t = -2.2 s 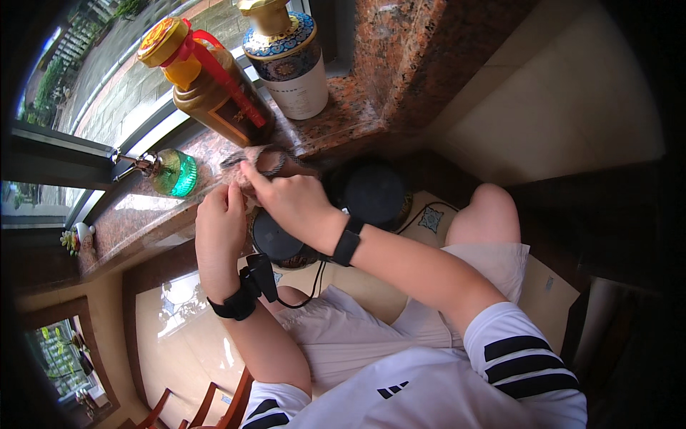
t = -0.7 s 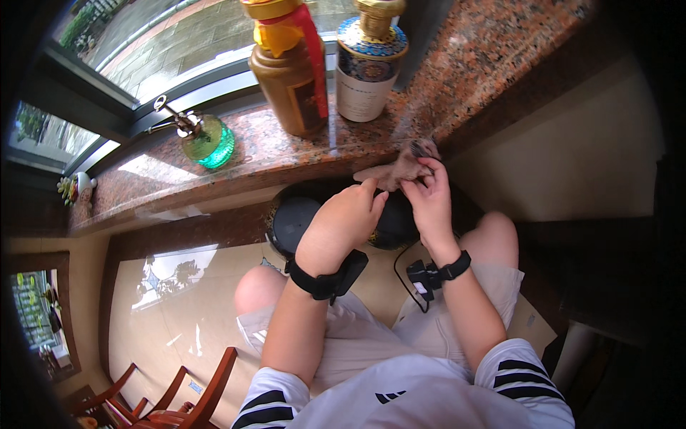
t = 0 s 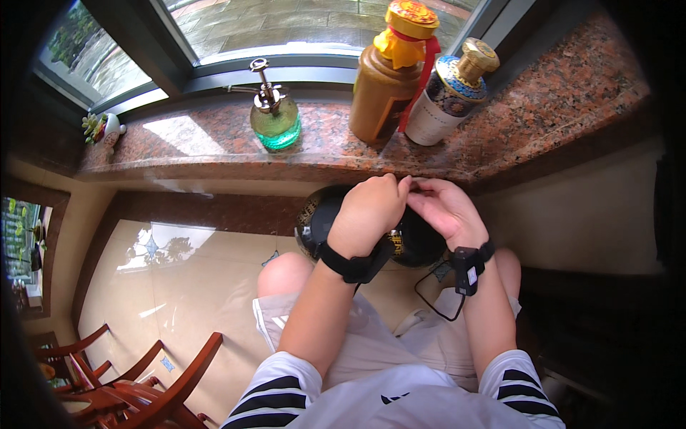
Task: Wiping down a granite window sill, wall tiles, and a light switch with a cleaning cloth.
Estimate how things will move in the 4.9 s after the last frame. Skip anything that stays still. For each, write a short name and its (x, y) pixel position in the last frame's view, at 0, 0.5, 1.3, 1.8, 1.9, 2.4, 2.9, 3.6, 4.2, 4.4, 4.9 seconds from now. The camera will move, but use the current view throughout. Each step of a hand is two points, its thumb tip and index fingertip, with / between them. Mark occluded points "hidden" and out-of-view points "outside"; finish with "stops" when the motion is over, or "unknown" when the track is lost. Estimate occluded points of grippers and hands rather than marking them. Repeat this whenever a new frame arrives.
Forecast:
pink cleaning cloth with striped edging: (418, 190) (395, 190) (471, 203) (464, 199) (463, 198) (465, 200) (452, 194) (461, 200) (422, 186) (447, 193) (432, 190)
left hand: (408, 178)/(390, 192) (397, 173)/(382, 187) (391, 165)/(372, 178) (385, 161)/(369, 177) (381, 164)/(367, 177) (385, 182)/(374, 185) (381, 187)/(370, 189) (381, 183)/(371, 184) (393, 180)/(383, 178) (387, 179)/(376, 175) (390, 171)/(377, 174)
right hand: (417, 179)/(411, 179) (420, 182)/(414, 178) (486, 197)/(480, 195) (478, 192)/(472, 191) (477, 192)/(470, 191) (473, 196)/(469, 196) (463, 192)/(457, 188) (481, 193)/(472, 195) (424, 193)/(430, 193) (449, 195)/(451, 198) (439, 194)/(440, 194)

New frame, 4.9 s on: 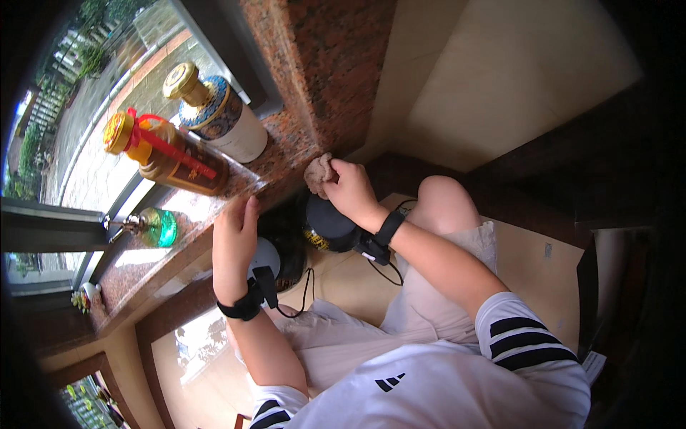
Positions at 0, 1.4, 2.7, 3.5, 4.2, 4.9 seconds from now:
pink cleaning cloth with striped edging: (318, 175) outside (389, 131) (412, 45) hidden hidden
left hand: (255, 198)/(254, 205) (275, 204)/(263, 202) (272, 204)/(263, 203) (221, 238)/(224, 235) unknown
right hand: (327, 174)/(330, 172) (441, 9)/outside (386, 125)/(390, 108) (399, 49)/(397, 25) unknown

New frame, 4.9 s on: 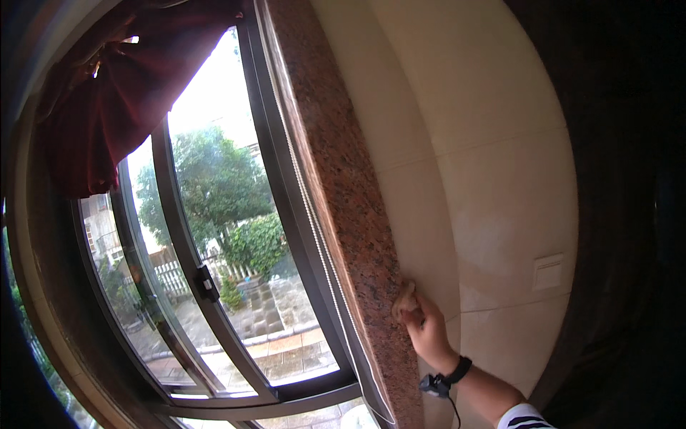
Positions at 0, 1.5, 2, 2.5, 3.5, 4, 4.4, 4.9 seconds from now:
pink cleaning cloth with striped edging: (405, 302) (413, 93) (615, 91) hidden (491, 9) (510, 70) (420, 375) outside
left hand: outside (215, 387)/(219, 382) (238, 374)/(239, 361) (276, 365)/(283, 356) (370, 342)/(370, 313) (388, 341)/(376, 306) (422, 407)/(423, 359) outside/(380, 421)
right hand: (406, 309)/(411, 294) (410, 87)/(408, 84) (633, 109)/(619, 78) unknown

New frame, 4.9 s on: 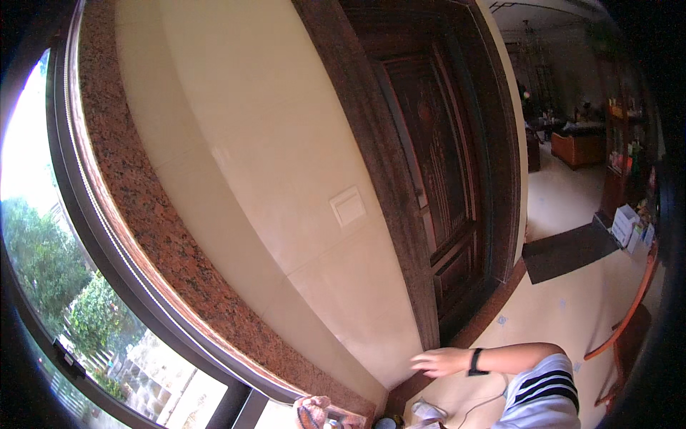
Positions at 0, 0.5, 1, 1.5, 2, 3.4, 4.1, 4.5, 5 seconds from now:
pink cleaning cloth with striped edging: (314, 412) (323, 374) (333, 322) (346, 258) (338, 196) outside (338, 42) (369, 102) (341, 48)
left hand: (322, 410)/(314, 396) (264, 414)/(261, 407) (219, 389)/(225, 383) (357, 272)/(349, 257) (321, 215)/(324, 213) (293, 252)/(283, 230) (315, 243)/(311, 230) (321, 235)/(317, 223) (314, 240)/(309, 234)
right hand: (427, 372)/(413, 365) (580, 299)/(584, 290) (550, 117)/(540, 103) (392, 248)/(371, 247) (368, 161)/(354, 167) outside (353, 52)/(343, 43) (385, 108)/(371, 99) (356, 59)/(346, 53)

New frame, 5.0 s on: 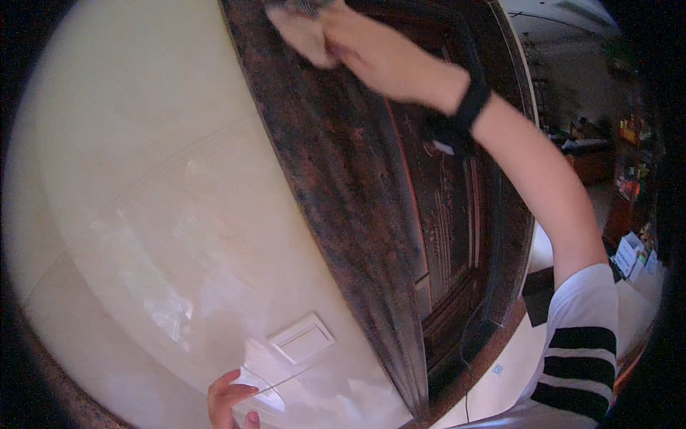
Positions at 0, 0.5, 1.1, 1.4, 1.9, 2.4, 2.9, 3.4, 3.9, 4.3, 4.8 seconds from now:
pink cleaning cloth with striped edging: (304, 27) (407, 291) (363, 231) (319, 192) (210, 22) (272, 269) (277, 393) (201, 392) (323, 358) (328, 325) (338, 328)
left hand: (255, 409)/(249, 390) (260, 394)/(253, 383) (270, 390)/(264, 378) (279, 394)/(273, 382) (281, 377)/(279, 366) (254, 387)/(244, 376) (254, 426)/(246, 411) outside outside/(248, 415) (320, 382)/(302, 358) (319, 383)/(299, 360)
right hand: (336, 50)/(317, 38) (426, 289)/(420, 285) (385, 236)/(359, 231) (361, 209)/(316, 199) (239, 37)/(213, 14) (305, 303)/(265, 289) (295, 402)/(272, 394) (223, 415)/(204, 404) (318, 392)/(301, 381) (337, 356)/(321, 338) (337, 357)/(324, 340)

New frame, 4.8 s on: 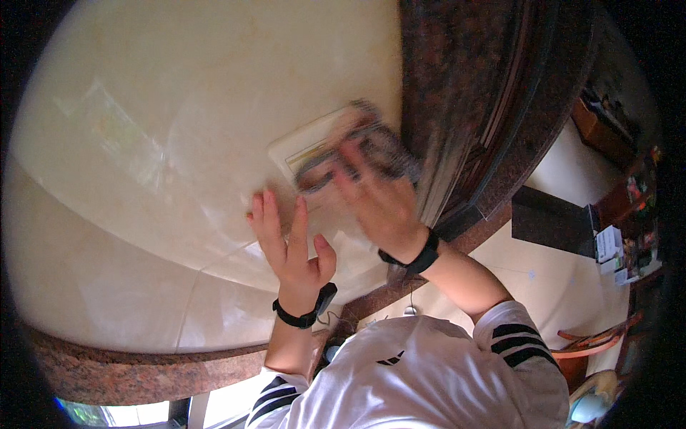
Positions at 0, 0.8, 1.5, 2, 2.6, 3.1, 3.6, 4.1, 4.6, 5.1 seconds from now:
pink cleaning cloth with striped edging: (354, 153) (367, 165) (386, 147) (366, 156) (365, 178) (332, 202) (386, 195) (366, 197) (250, 281) (276, 262)
left hand: (318, 232)/(295, 195) (314, 203)/(312, 154) (314, 204)/(309, 152) (314, 206)/(307, 152) (307, 204)/(303, 151) (316, 201)/(313, 148) (281, 244)/(250, 207) (235, 345)/(209, 342) (262, 419)/(239, 417) outside
right hand: (345, 196)/(333, 168) (366, 204)/(353, 169) (374, 190)/(362, 154) (361, 195)/(344, 164) (348, 213)/(339, 178) (298, 224)/(296, 190) (366, 218)/(368, 191) (351, 223)/(347, 192) (275, 293)/(255, 292) (300, 263)/(280, 267)

